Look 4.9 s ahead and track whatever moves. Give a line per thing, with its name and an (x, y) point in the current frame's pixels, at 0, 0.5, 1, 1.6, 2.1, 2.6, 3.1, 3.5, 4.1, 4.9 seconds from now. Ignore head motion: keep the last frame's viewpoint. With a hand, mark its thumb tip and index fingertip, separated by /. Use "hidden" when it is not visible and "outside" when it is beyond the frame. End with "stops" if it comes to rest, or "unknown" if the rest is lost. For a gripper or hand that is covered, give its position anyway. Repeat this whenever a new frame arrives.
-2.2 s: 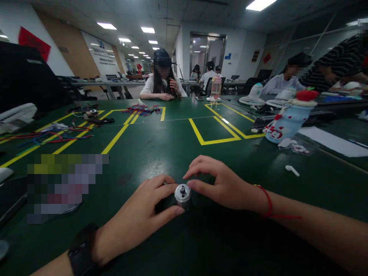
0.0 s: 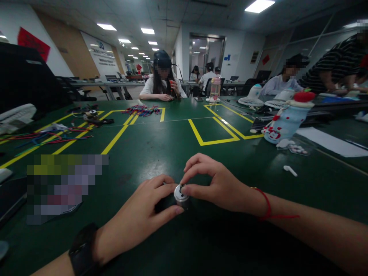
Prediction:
small metal nut: (181, 186) (177, 194) (177, 194) (184, 178) (192, 205) (192, 205) (192, 193) (181, 190) stops
left hand: (181, 207)/(184, 197) (177, 214)/(181, 203) (174, 218)/(178, 206) (176, 207)/(178, 197) (174, 208)/(176, 199) (177, 222)/(180, 209) (178, 214)/(181, 203) (178, 217)/(182, 204) (180, 217)/(183, 206) (175, 208)/(178, 198)
right hand: (185, 191)/(184, 185) (210, 149)/(210, 154) (205, 159)/(206, 161) (186, 182)/(186, 179) (195, 178)/(193, 175) (212, 154)/(211, 157) (194, 200)/(192, 194) (181, 200)/(179, 192) (217, 144)/(216, 148) (180, 195)/(177, 187)

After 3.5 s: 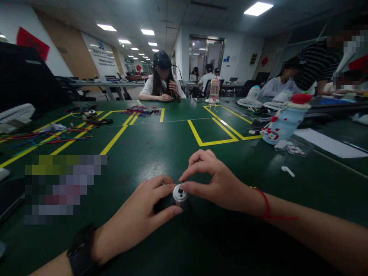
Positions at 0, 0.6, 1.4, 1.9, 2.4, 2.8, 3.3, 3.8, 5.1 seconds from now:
small metal nut: (181, 184) (179, 186) (179, 186) (187, 196) (191, 200) (191, 200) (185, 175) (178, 184) (183, 180)
left hand: (179, 208)/(182, 196) (181, 207)/(183, 198) (176, 201)/(179, 192) (174, 200)/(176, 192) (169, 203)/(172, 194) (179, 205)/(181, 196) (177, 197)/(180, 189) (177, 201)/(180, 192) (173, 202)/(175, 193)
right hand: (182, 191)/(180, 184) (215, 143)/(214, 146) (181, 187)/(178, 180) (190, 201)/(187, 196) (204, 148)/(203, 150) (208, 158)/(207, 159) (186, 178)/(185, 174) (193, 159)/(191, 159) (186, 183)/(184, 181)

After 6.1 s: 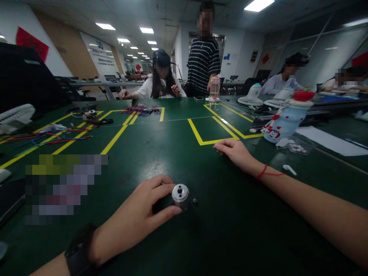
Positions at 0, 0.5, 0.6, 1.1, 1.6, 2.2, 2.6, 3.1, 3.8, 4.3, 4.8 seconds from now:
small metal nut: (195, 201) (185, 192) (178, 182) (179, 193) (179, 193) (178, 190) (196, 189) (198, 200) (208, 209) (201, 210) (183, 190)
left hand: (178, 208)/(182, 196) (172, 209)/(175, 199) (169, 211)/(171, 200) (177, 214)/(180, 203) (180, 220)/(183, 207) (180, 214)/(183, 200) (182, 211)/(184, 200) (183, 208)/(186, 198) (185, 219)/(189, 206) (184, 218)/(187, 205) (171, 232)/(174, 214)
right hand: (215, 145)/(215, 148) (186, 198)/(185, 192) (178, 187)/(177, 181) (204, 151)/(204, 155) (220, 138)/(217, 147) (177, 198)/(175, 195) (199, 192)/(197, 191) (203, 206)/(199, 203) (222, 148)/(221, 150) (204, 217)/(202, 211) (188, 201)/(184, 192)

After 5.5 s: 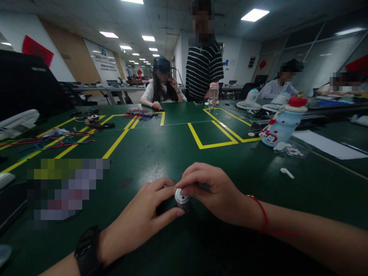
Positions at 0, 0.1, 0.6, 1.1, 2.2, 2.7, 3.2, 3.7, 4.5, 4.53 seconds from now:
small metal nut: (181, 189) (180, 189) (181, 189) (183, 195) (183, 191) (201, 198) (194, 201) (194, 201) (194, 201) (188, 202)
left hand: (181, 210)/(186, 196) (181, 210)/(186, 196) (182, 208)/(187, 194) (184, 211)/(190, 194) (183, 210)/(186, 198) (190, 205)/(191, 196) (185, 206)/(188, 198) (179, 209)/(180, 200) (170, 212)/(171, 204) (170, 212)/(171, 204)
right hand: (185, 191)/(176, 190) (184, 192)/(176, 190) (183, 193)/(179, 187) (188, 199)/(181, 198) (187, 196)/(181, 192) (209, 201)/(204, 196) (210, 161)/(209, 161) (201, 163)/(202, 164) (188, 210)/(184, 201) (187, 207)/(183, 199)

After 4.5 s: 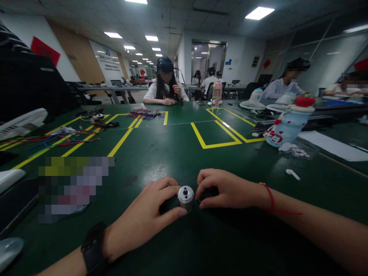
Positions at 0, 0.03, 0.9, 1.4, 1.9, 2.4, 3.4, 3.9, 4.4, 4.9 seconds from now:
small metal nut: (199, 202) (198, 201) (188, 189) (188, 189) (200, 185) (206, 199) (204, 199) (198, 180) (193, 190) (193, 190)
left hand: (185, 209)/(185, 201) (185, 209)/(185, 201) (189, 206)/(191, 198) (187, 205)/(188, 197) (191, 206)/(191, 198) (195, 205)/(195, 198) (194, 205)/(195, 198) (193, 206)/(194, 198) (194, 207)/(195, 198) (191, 208)/(193, 198)
right hand: (203, 208)/(198, 199) (202, 204)/(197, 197) (223, 144)/(220, 148) (196, 180)/(193, 176) (204, 189)/(202, 186) (212, 199)/(204, 190) (211, 203)/(207, 197) (203, 184)/(200, 180) (207, 180)/(200, 174) (220, 152)/(219, 154)

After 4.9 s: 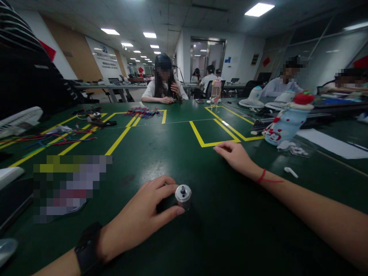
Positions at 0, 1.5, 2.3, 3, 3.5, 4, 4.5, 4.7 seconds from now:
small metal nut: (183, 189) (183, 189) (182, 186) (182, 186) (182, 186) (177, 180) (193, 181) (195, 194)
left hand: (182, 209)/(185, 198) (183, 204)/(185, 197) (183, 201)/(186, 191) (184, 203)/(185, 195) (178, 204)/(181, 193) (176, 200)/(179, 190) (181, 200)/(183, 193) (181, 198)/(183, 192)
right hand: (215, 149)/(214, 151) (221, 145)/(220, 149) (184, 190)/(180, 184) (205, 156)/(201, 156) (212, 148)/(211, 150) (181, 181)/(177, 179) (196, 184)/(193, 182) (199, 197)/(196, 192)

